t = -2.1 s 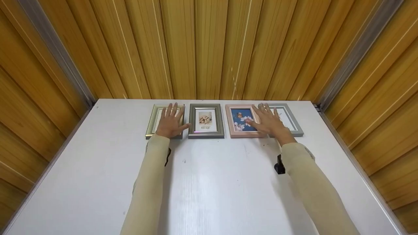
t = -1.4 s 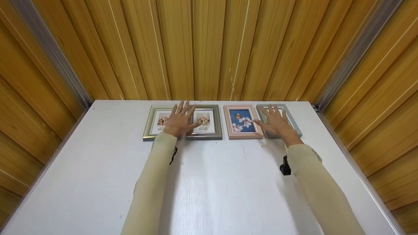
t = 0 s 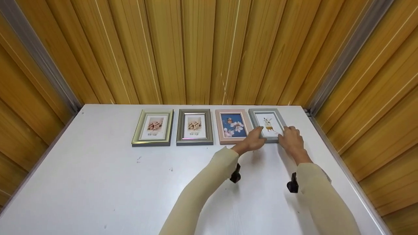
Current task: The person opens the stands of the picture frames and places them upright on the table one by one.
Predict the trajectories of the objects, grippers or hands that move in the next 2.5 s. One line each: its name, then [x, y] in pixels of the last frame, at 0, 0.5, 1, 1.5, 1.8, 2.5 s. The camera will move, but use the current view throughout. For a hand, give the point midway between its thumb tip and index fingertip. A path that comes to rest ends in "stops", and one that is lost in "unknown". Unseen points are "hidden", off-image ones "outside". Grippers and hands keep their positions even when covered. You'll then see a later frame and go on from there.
light blue frame with plant picture: hidden [268, 124] [272, 127] [276, 131] [276, 129] [262, 114]

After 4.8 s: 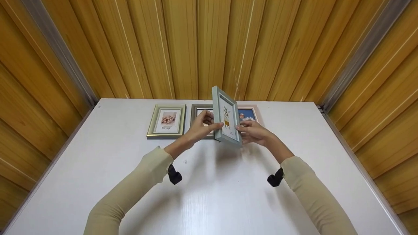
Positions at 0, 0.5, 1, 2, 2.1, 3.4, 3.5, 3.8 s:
light blue frame with plant picture: [227, 117] [230, 116] [235, 116] [236, 119] stops
left hand: [222, 123] [232, 125] [236, 129] [233, 131] [232, 130] [227, 121] stops

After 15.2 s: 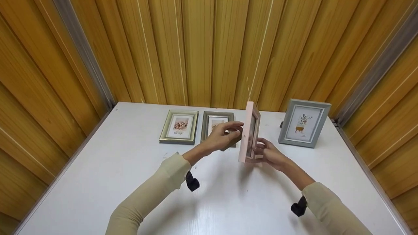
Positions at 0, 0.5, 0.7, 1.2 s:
pink frame with blossom picture: [250, 133] [248, 131] [247, 130] [248, 123]
left hand: [245, 131] [240, 131] [238, 130] [234, 125]
right hand: [257, 146] [261, 142] [263, 140] [267, 134]

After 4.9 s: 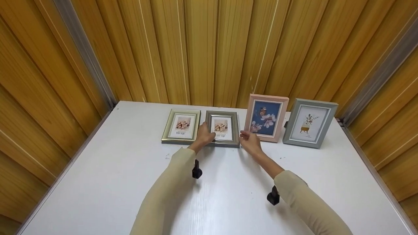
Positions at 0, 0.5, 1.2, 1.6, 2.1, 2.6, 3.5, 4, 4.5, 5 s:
dark gray frame with silver trim: [221, 128] [221, 128] [223, 130] [223, 130] [223, 129] [225, 130] [234, 133] [240, 134] [242, 135] [247, 136]
left hand: [213, 130] [215, 130] [211, 131] [209, 131] [207, 129] [211, 131] [229, 134] [241, 137] [247, 138] [247, 147]
right hand: [244, 137] [238, 140] [245, 138] [245, 140] [245, 136] [247, 137] [249, 142] [248, 145] stops

